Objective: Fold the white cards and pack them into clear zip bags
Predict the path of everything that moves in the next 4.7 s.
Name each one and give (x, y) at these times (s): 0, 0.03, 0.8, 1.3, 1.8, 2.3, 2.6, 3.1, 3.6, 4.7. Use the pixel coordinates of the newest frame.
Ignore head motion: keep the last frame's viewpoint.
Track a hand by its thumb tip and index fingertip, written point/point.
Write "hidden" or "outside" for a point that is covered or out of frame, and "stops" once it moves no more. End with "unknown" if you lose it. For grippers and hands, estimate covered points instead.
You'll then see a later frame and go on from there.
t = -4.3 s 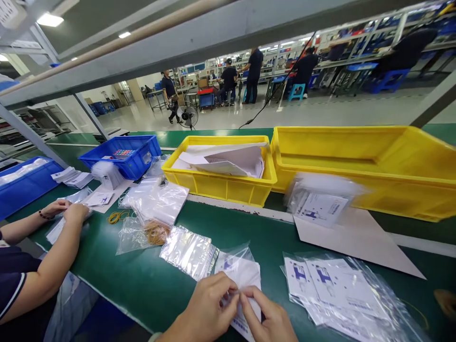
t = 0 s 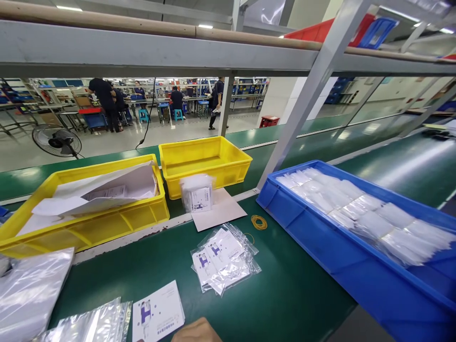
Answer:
white card with purple print: hidden hidden outside outside (210, 268) stops
clear zip bag: hidden hidden outside (189, 341) (210, 266) stops
white card with purple print: (158, 313) (158, 313) (158, 313) (158, 313) (158, 313) (190, 318) outside outside outside outside

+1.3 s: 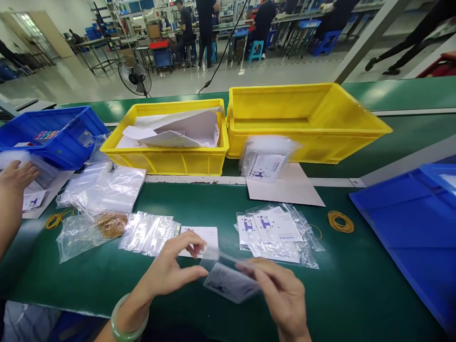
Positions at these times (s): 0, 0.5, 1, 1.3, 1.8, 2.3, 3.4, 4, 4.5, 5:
white card with purple print: (231, 282) (254, 232) stops
clear zip bag: (228, 276) (255, 231) stops
white card with purple print: (202, 239) (202, 239) (224, 260) (207, 267) (176, 293) (180, 292) (195, 289) (210, 261) (209, 295) (200, 303)
clear zip bag: hidden hidden hidden (156, 241) (150, 243) (181, 253) (185, 254) (161, 266) (175, 262) (175, 264)
left hand: (209, 266)/(206, 250) (210, 270)/(213, 230) (169, 258)/(170, 251) (155, 252)/(159, 251) (147, 250)/(149, 248) (174, 280)/(175, 293) (174, 273)/(173, 284) (158, 263)/(158, 277) (174, 265)/(176, 281) (178, 271)/(177, 288)
right hand: (256, 271)/(244, 275) (281, 252)/(288, 242) (230, 253)/(232, 252) (214, 258)/(218, 246) (183, 280)/(178, 280) (181, 278)/(180, 282) (191, 271)/(194, 281) (219, 264)/(217, 266) (220, 298)/(210, 281) (207, 295)/(203, 267)

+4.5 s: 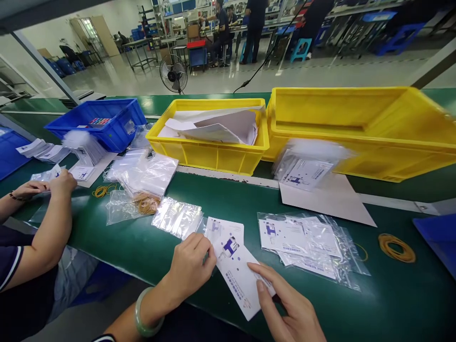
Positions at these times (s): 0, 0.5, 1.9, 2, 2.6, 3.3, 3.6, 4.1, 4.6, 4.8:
white card with purple print: (243, 276) (235, 281) (229, 279) (230, 279) (292, 240) (291, 232) stops
clear zip bag: (208, 242) (210, 242) (230, 277) (230, 277) (293, 240) (292, 232) stops
white card with purple print: (225, 233) (225, 233) (225, 233) (225, 233) (225, 233) (255, 247) (242, 250) (222, 268) stops
clear zip bag: hidden hidden hidden hidden hidden (185, 218) (182, 218) (209, 227) (221, 233) (221, 231)
left hand: (207, 245)/(208, 259) (212, 250)/(211, 264) (226, 271)/(226, 280) (229, 272)/(228, 283) (232, 259)/(236, 219) (191, 234)/(191, 233) (185, 229)/(184, 238) (218, 257)/(213, 267) (217, 254)/(219, 265) (209, 243)/(211, 255)
right hand: (253, 283)/(241, 267) (243, 275)/(234, 253) (238, 275)/(230, 281) (236, 275)/(229, 283) (336, 255)/(334, 251) (268, 245)/(267, 247) (259, 248)/(255, 238) (223, 256)/(219, 263) (225, 255)/(221, 266) (224, 254)/(222, 268)

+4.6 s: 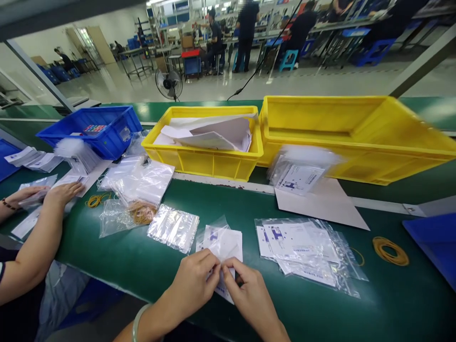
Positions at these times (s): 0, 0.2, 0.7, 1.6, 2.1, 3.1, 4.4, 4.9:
white card with purple print: (226, 283) (225, 283) (227, 282) (240, 279) (218, 267) (237, 285) (299, 234) (299, 234)
clear zip bag: (219, 242) (219, 241) (216, 257) (213, 248) (214, 260) (233, 283) (302, 233) (302, 233)
white card with purple print: (228, 242) (228, 242) (228, 242) (228, 242) (228, 242) (228, 242) (244, 258) (216, 265)
clear zip bag: hidden hidden hidden hidden hidden hidden (181, 230) (190, 227)
left hand: (216, 266)/(218, 278) (207, 254)/(209, 267) (204, 255)/(204, 270) (209, 252)/(209, 266) (213, 251)/(212, 271) (235, 276)/(233, 286) (182, 237)/(181, 245) (199, 248)/(195, 256)
right hand: (223, 267)/(220, 278) (222, 266)/(221, 280) (230, 262)/(229, 274) (249, 270)/(239, 257) (217, 280)/(224, 253) (242, 282)/(236, 297) (257, 253)/(254, 243) (222, 260)/(216, 258)

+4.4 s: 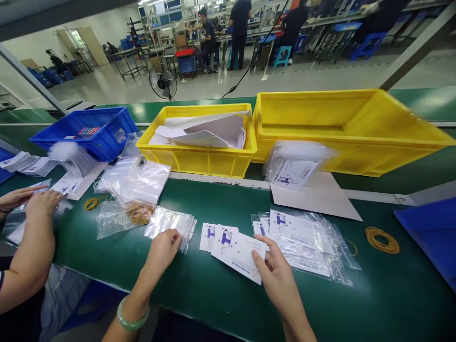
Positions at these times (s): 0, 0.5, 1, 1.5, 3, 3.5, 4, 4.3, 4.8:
white card with purple print: (239, 253) (213, 260) (221, 268) (223, 264) (225, 259) (225, 271) (224, 284) (280, 252) (293, 225)
clear zip bag: (178, 228) (187, 224) (214, 237) (213, 245) (219, 252) (224, 271) (224, 282) (280, 250) (295, 224)
white card with purple print: (209, 237) (209, 237) (209, 237) (209, 237) (209, 237) (209, 237) (209, 237) (209, 237) (258, 251)
left hand: (180, 235)/(179, 243) (196, 245)/(192, 253) (211, 257)/(214, 265) (201, 252)/(202, 265) (215, 250)/(211, 268) unknown
right hand: (252, 247)/(250, 238) (218, 256)/(213, 254) (219, 255)/(216, 264) (223, 263)/(221, 272) (221, 268)/(218, 250) (237, 279)/(226, 289) (236, 287)/(229, 292) (320, 247)/(308, 248) (249, 245)/(247, 239)

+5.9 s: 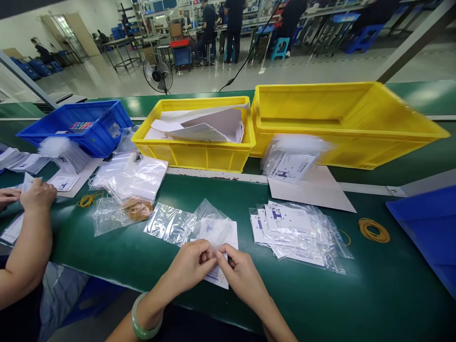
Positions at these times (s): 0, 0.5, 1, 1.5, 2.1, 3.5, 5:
white card with purple print: (218, 266) (219, 270) (223, 268) (241, 256) (224, 265) (229, 277) (279, 211)
clear zip bag: (212, 228) (213, 235) (212, 246) (189, 241) (216, 254) (228, 275) (281, 211)
left hand: (213, 258)/(207, 267) (209, 256)/(212, 266) (206, 262)/(205, 275) (189, 245)/(190, 257) (207, 250)/(206, 268) (229, 271)/(228, 284) (208, 241)/(206, 249)
right hand: (216, 251)/(215, 264) (215, 252)/(213, 266) (219, 255)/(219, 266) (253, 257)/(246, 255) (239, 269)/(233, 243) (233, 274)/(226, 286) (229, 242)/(227, 223)

